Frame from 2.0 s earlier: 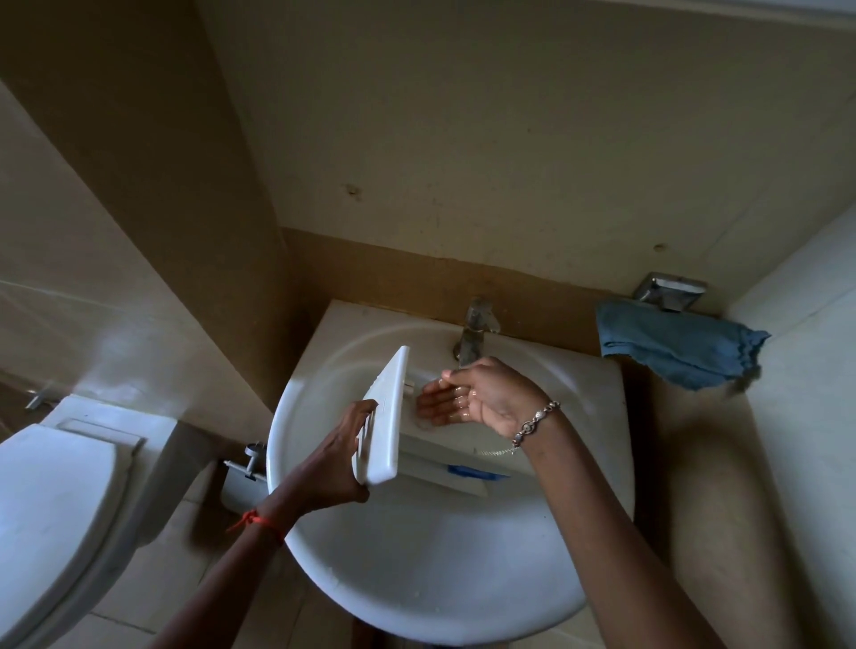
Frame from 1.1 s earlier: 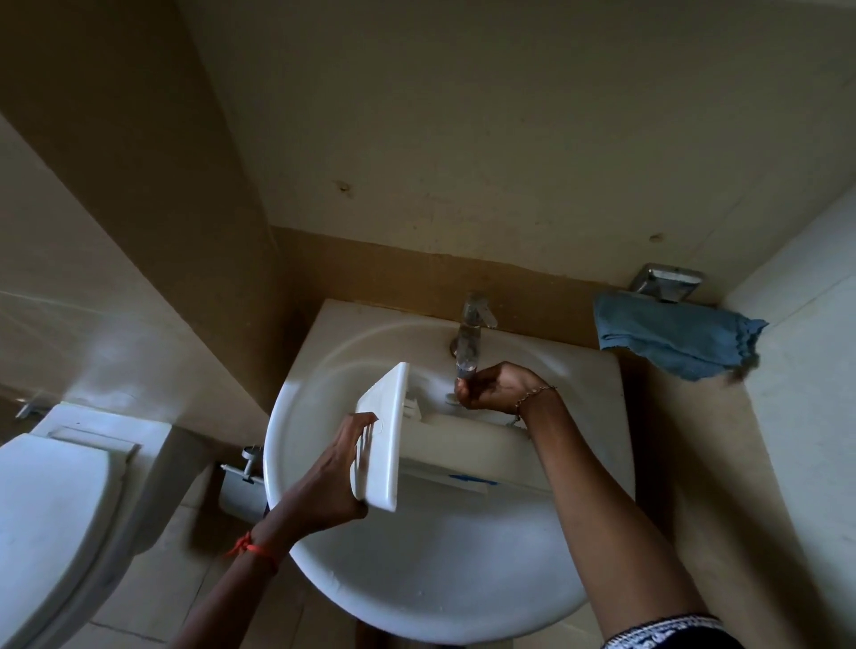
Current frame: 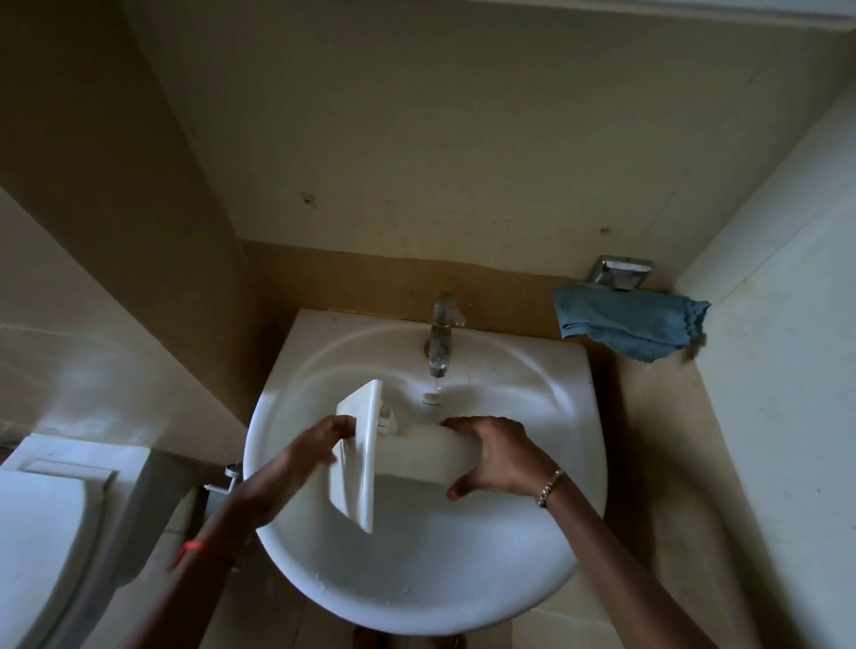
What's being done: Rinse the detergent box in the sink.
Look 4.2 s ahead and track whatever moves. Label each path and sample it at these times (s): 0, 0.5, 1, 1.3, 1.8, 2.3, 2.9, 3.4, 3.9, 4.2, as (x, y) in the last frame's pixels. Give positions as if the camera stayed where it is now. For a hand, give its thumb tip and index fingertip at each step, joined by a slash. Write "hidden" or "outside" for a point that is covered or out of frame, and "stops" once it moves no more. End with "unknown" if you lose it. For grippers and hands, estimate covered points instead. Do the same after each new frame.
white detergent drawer: (408, 452) (408, 475) (415, 469) (410, 467) (410, 476) (415, 468) stops
left hand: (344, 444)/(362, 423) (364, 442)/(374, 455) (367, 455)/(374, 458) (369, 453)/(378, 447) (359, 456)/(373, 445) (362, 455)/(371, 449) (367, 454)/(369, 455) (368, 454)/(369, 454) (363, 459)/(371, 454) (364, 461)/(374, 454)
right hand: (441, 495)/(438, 416) (423, 517)/(432, 457) (444, 369)/(423, 365) (430, 376)/(426, 363) (407, 422)/(400, 439) (450, 375)/(434, 383) (426, 399)/(424, 384) (453, 393)/(446, 406) (423, 372)/(425, 365) (454, 408)/(448, 421)

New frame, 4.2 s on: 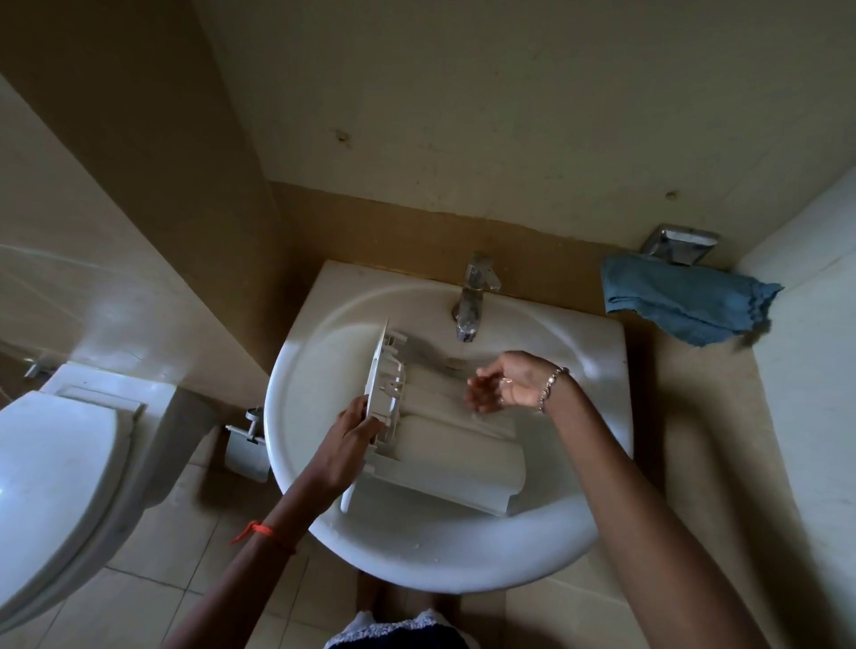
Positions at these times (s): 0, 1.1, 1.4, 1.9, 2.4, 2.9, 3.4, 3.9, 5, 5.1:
left hand: (386, 420)/(396, 414) (383, 419)/(393, 412) (382, 420)/(392, 414) (388, 416)/(389, 427) (380, 399)/(379, 411) (377, 400)/(388, 406) (378, 401)/(384, 407) (378, 402)/(391, 407) (385, 387)/(376, 431) (383, 391)/(378, 426)
right hand: (480, 376)/(473, 388) (472, 350)/(454, 370) (498, 341)/(477, 359) (461, 348)/(464, 336) (405, 358)/(390, 370) (456, 340)/(451, 328) (415, 332)/(394, 333) (459, 368)/(444, 360) (461, 388)/(457, 406) (483, 403)/(495, 416)

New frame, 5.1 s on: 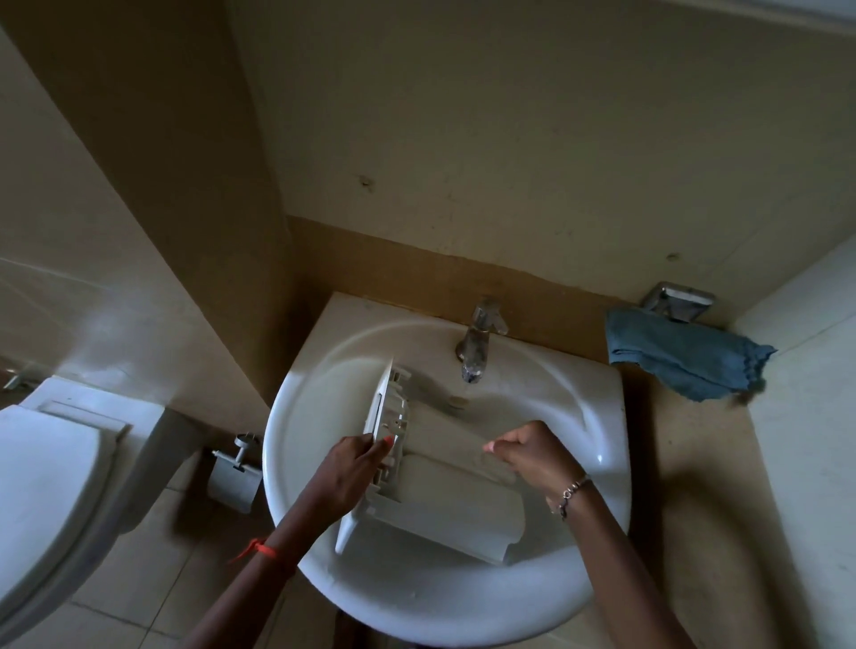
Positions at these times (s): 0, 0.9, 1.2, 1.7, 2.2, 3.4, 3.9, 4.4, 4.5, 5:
white detergent drawer: (432, 468) (403, 430) (420, 448) (401, 465) (395, 480) (430, 476) (429, 472) (425, 483) stops
left hand: (389, 430)/(383, 466) (380, 487)/(394, 442) (386, 556)/(415, 478) (312, 451)/(328, 433) (287, 464)/(307, 431) (342, 437)/(364, 418) (340, 434)/(361, 413) (332, 446)/(355, 425) stops
right hand: (487, 446)/(500, 461) (505, 343)/(487, 357) (487, 418)/(484, 390) (487, 459)/(484, 427) (502, 387)/(485, 394) (457, 369)/(451, 382) (432, 343)/(414, 364) (481, 389)/(461, 391) (469, 383)/(453, 380) (495, 393)/(500, 377)

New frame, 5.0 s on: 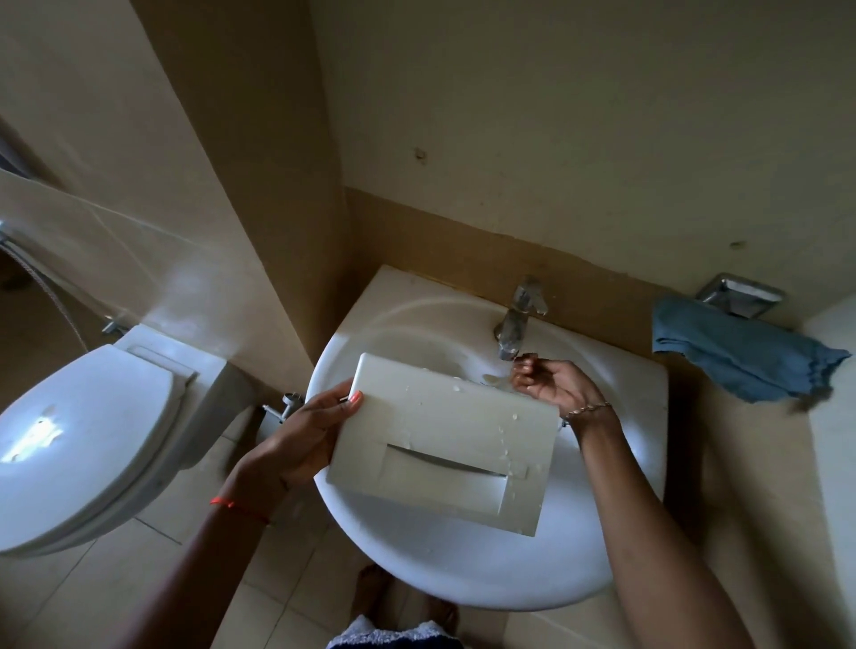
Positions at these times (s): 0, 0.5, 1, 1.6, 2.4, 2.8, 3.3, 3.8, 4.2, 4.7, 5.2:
left hand: (361, 399)/(384, 384) (362, 395)/(386, 382) (358, 399)/(384, 387) (349, 403)/(376, 386) (393, 390)/(418, 376) (380, 390)/(405, 376) (365, 387)/(392, 372) (383, 388)/(408, 378) (383, 387)/(408, 375) (376, 384)/(402, 370) (375, 381)/(400, 366)
right hand: (527, 370)/(534, 356) (549, 362)/(538, 388) (547, 356)/(531, 360) (505, 374)/(505, 360) (429, 333)/(412, 350) (558, 362)/(540, 360) (502, 365)/(494, 358) (492, 329)/(479, 336) (519, 366)/(509, 386) (548, 319)/(547, 345) (545, 307)/(539, 333)

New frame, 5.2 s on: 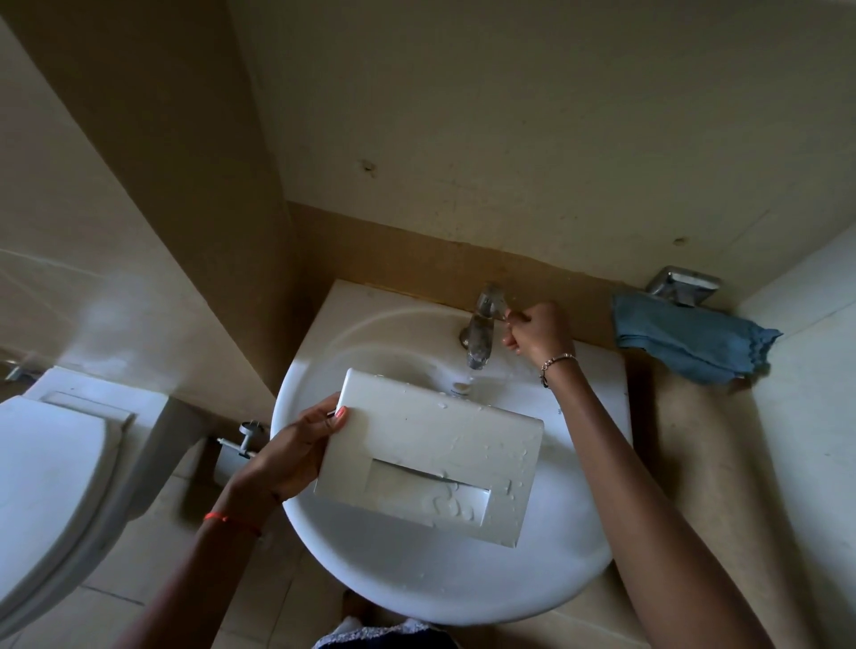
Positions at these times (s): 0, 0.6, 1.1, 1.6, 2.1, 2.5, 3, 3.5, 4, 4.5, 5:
white detergent drawer: (431, 455) (433, 457) (435, 473) (471, 427) (493, 369) (498, 363) (478, 395) (476, 392) (486, 384) (496, 388) (475, 409)
left hand: (347, 411)/(371, 392) (352, 412)/(377, 395) (360, 417)/(385, 406) (396, 365)/(411, 367) (422, 321)/(419, 306) (422, 314)/(419, 301) (404, 344)/(376, 315) (396, 343)/(370, 314) (409, 327)/(353, 288) (418, 338)/(378, 306) (389, 361)/(369, 339)
right hand: (509, 312)/(505, 338) (494, 332)/(496, 352) (506, 488)/(506, 465) (545, 409)/(553, 407) (591, 317)/(617, 319) (605, 320)/(629, 340) (585, 361)/(616, 399) (594, 353)/(647, 402) (596, 350)/(634, 373) (608, 370)/(625, 415) (578, 374)/(617, 428)

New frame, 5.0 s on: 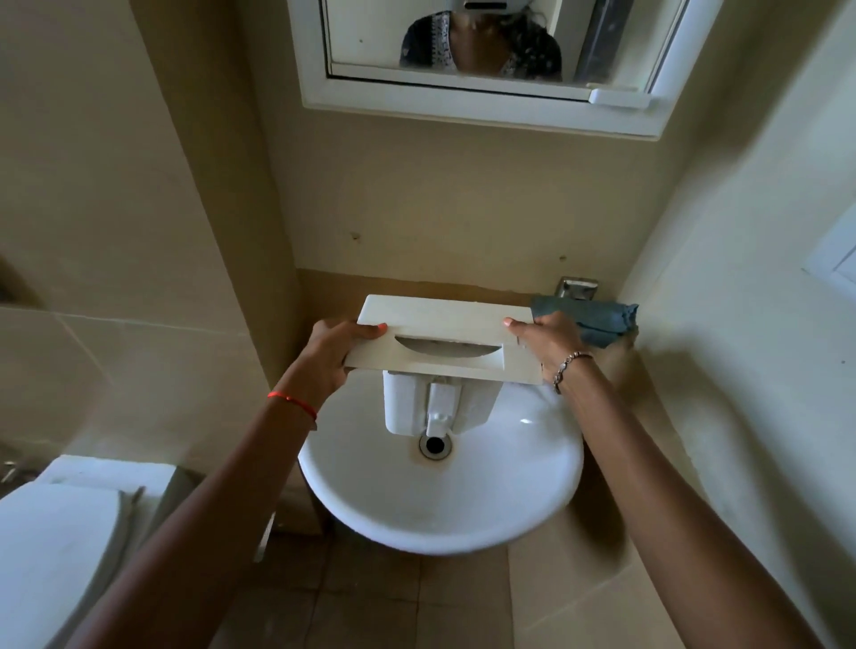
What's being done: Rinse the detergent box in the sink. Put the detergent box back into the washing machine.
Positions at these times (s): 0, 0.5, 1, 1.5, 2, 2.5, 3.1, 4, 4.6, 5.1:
white detergent drawer: (444, 355) (262, 371) hidden hidden hidden hidden hidden hidden hidden hidden
left hand: (387, 330)/(371, 329) (149, 381)/(146, 370) unknown
right hand: (501, 322)/(525, 340) (332, 336)/(345, 325) outside unknown

